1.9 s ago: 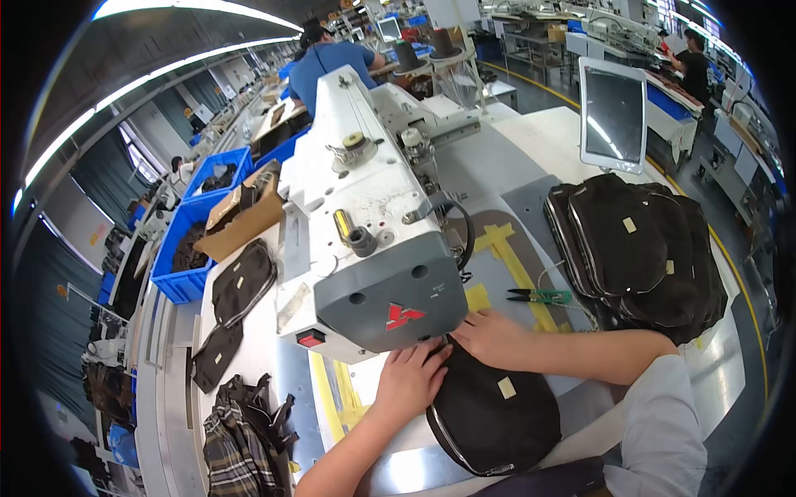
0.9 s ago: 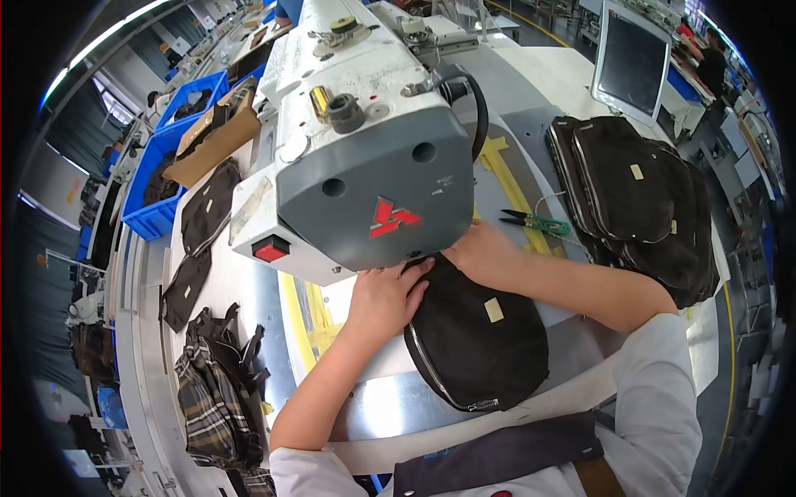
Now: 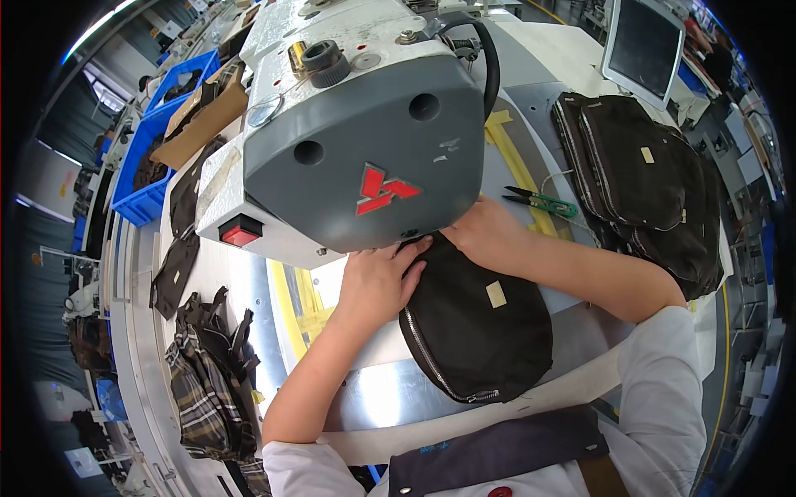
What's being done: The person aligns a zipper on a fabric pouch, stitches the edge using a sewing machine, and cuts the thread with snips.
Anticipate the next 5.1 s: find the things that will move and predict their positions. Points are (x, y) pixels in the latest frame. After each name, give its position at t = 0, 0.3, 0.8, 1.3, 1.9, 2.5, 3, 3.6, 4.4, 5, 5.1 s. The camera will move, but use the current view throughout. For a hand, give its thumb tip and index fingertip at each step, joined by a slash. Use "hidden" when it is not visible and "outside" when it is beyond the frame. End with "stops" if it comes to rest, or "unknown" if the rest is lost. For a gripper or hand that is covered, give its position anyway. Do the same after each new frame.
dark fabric zipper pouch: (475, 321) (476, 321) (477, 333) (475, 329) (478, 324) (478, 324) (478, 320) (479, 322) (481, 399) stops
green thread snips: (542, 203) (542, 203) (542, 203) (542, 203) (542, 203) (542, 203) (542, 203) (542, 203) (542, 203) (483, 284) (474, 278)
left hand: (419, 264)/(424, 243) (419, 266)/(426, 245) (420, 279)/(433, 252) (418, 274)/(430, 247) (417, 265)/(429, 240) (418, 264)/(429, 240) (418, 264)/(427, 240) (418, 267)/(428, 243) (456, 350)/(458, 332) stops
right hand: (455, 235)/(451, 224) (454, 238)/(450, 227) (455, 252)/(450, 236) (456, 247)/(450, 231) (456, 241)/(452, 229) (454, 238)/(447, 222) (456, 238)/(452, 226) (454, 242)/(450, 229) (504, 327)/(499, 311) (482, 291)/(487, 278) (474, 295)/(481, 277)

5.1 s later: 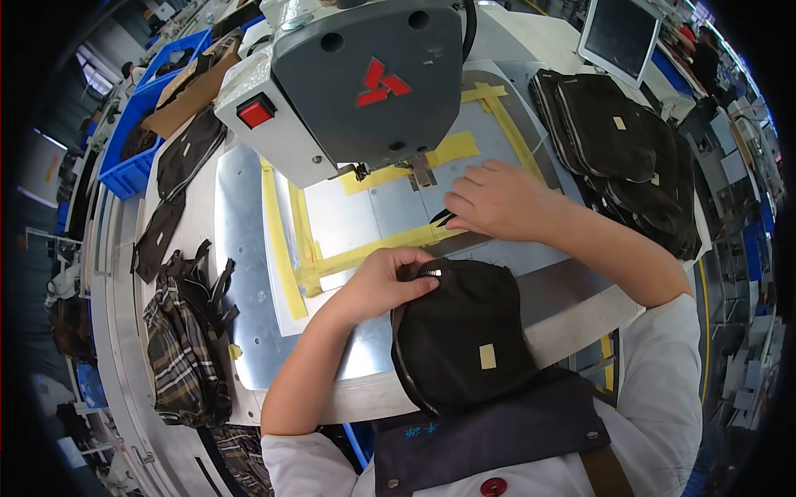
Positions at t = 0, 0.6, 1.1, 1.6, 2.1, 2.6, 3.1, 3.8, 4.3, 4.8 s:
dark fabric zipper pouch: (460, 337) (455, 334) (470, 321) (491, 315) (501, 312) (503, 313) (453, 323) (424, 325) (424, 326) (432, 325)
green thread snips: (455, 212) (448, 186) (506, 181) stops
left hand: (435, 284)/(438, 272) (429, 286)/(428, 274) (411, 236)/(406, 217) (426, 245)/(426, 235) (434, 261)/(436, 253) (441, 264)/(444, 254) (429, 257)/(425, 235) (415, 257)/(409, 235) (420, 264)/(414, 241) (426, 258)/(423, 246)
right hand: (456, 225)/(462, 207) (444, 201)/(460, 190) (461, 245)/(456, 230) (461, 238)/(456, 234) (467, 240)/(458, 239) (468, 237)/(456, 243) (456, 246)/(458, 248) (437, 235)/(441, 245) (440, 247)/(447, 248) (442, 241)/(453, 248)

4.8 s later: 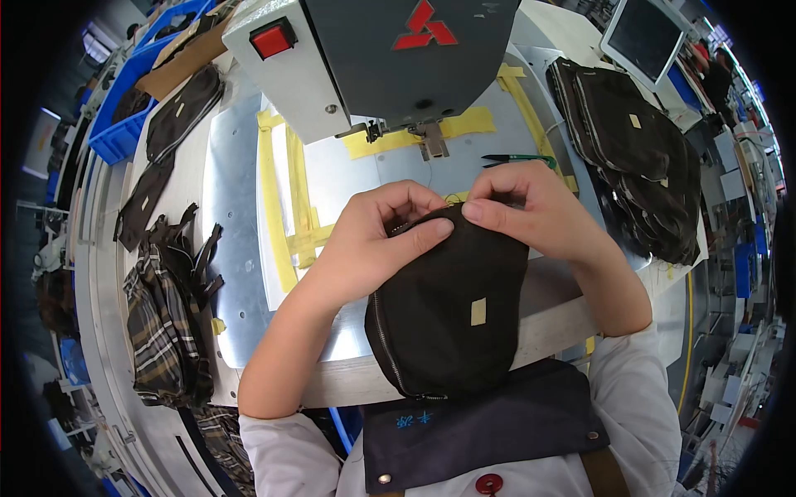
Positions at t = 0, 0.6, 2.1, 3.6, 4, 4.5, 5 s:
dark fabric zipper pouch: (448, 306) (466, 300) (495, 286) (502, 288) stops
left hand: (446, 230)/(442, 217) (450, 220)/(446, 215) (463, 209)/(459, 209) (465, 226)/(448, 226) (468, 223)/(456, 225) stops

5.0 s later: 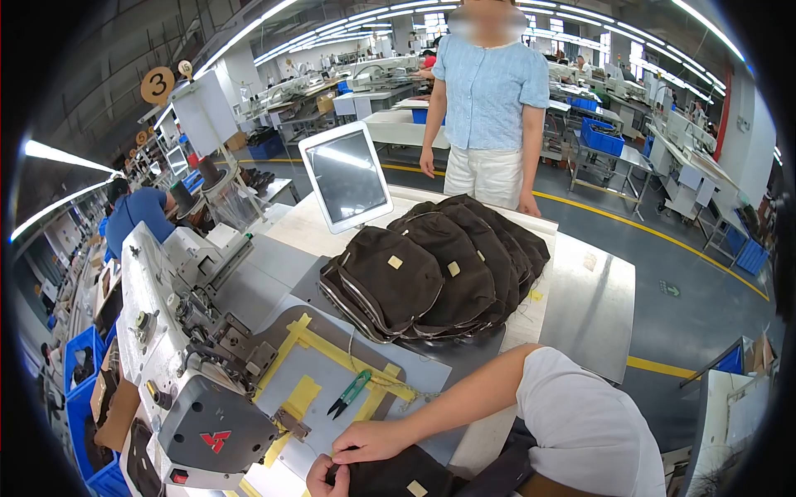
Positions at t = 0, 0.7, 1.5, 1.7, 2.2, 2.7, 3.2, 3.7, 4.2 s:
dark fabric zipper pouch: (398, 476) (398, 476) (397, 478) (394, 480) outside outside (397, 496) (398, 481) (387, 496)
right hand: (336, 461)/(353, 456) (336, 461)/(352, 457) (336, 462)/(351, 459) (337, 462)/(347, 460) (338, 454)/(349, 452) (347, 446)/(360, 447) (343, 458)/(351, 453) (340, 456)/(347, 449) (346, 451)/(348, 447)

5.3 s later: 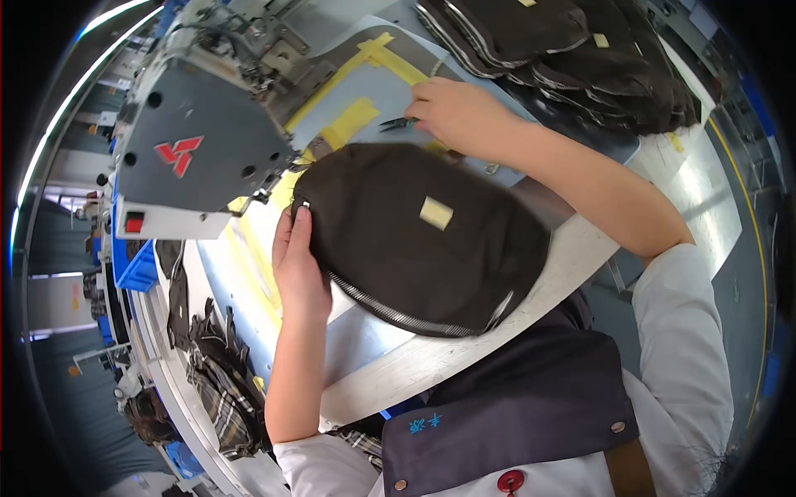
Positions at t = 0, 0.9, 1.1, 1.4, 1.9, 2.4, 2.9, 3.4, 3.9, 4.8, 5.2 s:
dark fabric zipper pouch: (419, 236) (415, 199) (429, 200) (415, 212) (419, 164) (422, 156) (422, 159) (427, 157) (429, 156) (430, 152) (416, 217)
green thread snips: (415, 121) (399, 220) (407, 215) (422, 123) (415, 213) (404, 201) (406, 202) (412, 201) (410, 202) (408, 201) (422, 98)
left hand: (303, 209)/(315, 194) (349, 203)/(357, 192) (366, 202)/(368, 198) (333, 191)/(342, 187) (357, 202)/(376, 200) (370, 204)/(367, 205) (368, 206)/(369, 205) (369, 208)/(367, 210) (368, 206)/(366, 209) (361, 197)/(364, 192) (349, 216)/(358, 219)
right hand: (421, 122)/(414, 115) (374, 203)/(382, 226) (377, 192)/(384, 215) (397, 87)/(389, 110) (379, 193)/(394, 218) (388, 201)/(406, 220) (392, 209)/(411, 224) (396, 207)/(418, 217) (396, 209)/(421, 215) (396, 199)/(412, 211) (408, 101)/(411, 88)

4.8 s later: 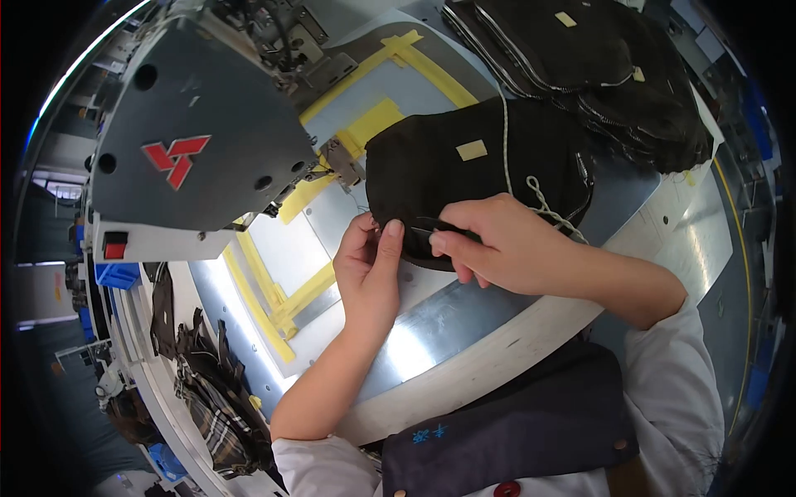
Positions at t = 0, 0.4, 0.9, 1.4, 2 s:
dark fabric zipper pouch: (476, 178) (465, 253) (451, 293) stops
green thread snips: (450, 231) (473, 116) (488, 133) stops
left hand: (396, 222)/(396, 214) (387, 246)/(393, 248) (402, 272)/(402, 267) (396, 263)/(400, 268) (405, 273)/(400, 265)
right hand: (442, 231)/(454, 243) (459, 118)/(460, 101) (405, 258)/(415, 248) (400, 256)/(411, 250) (395, 255)/(410, 247)

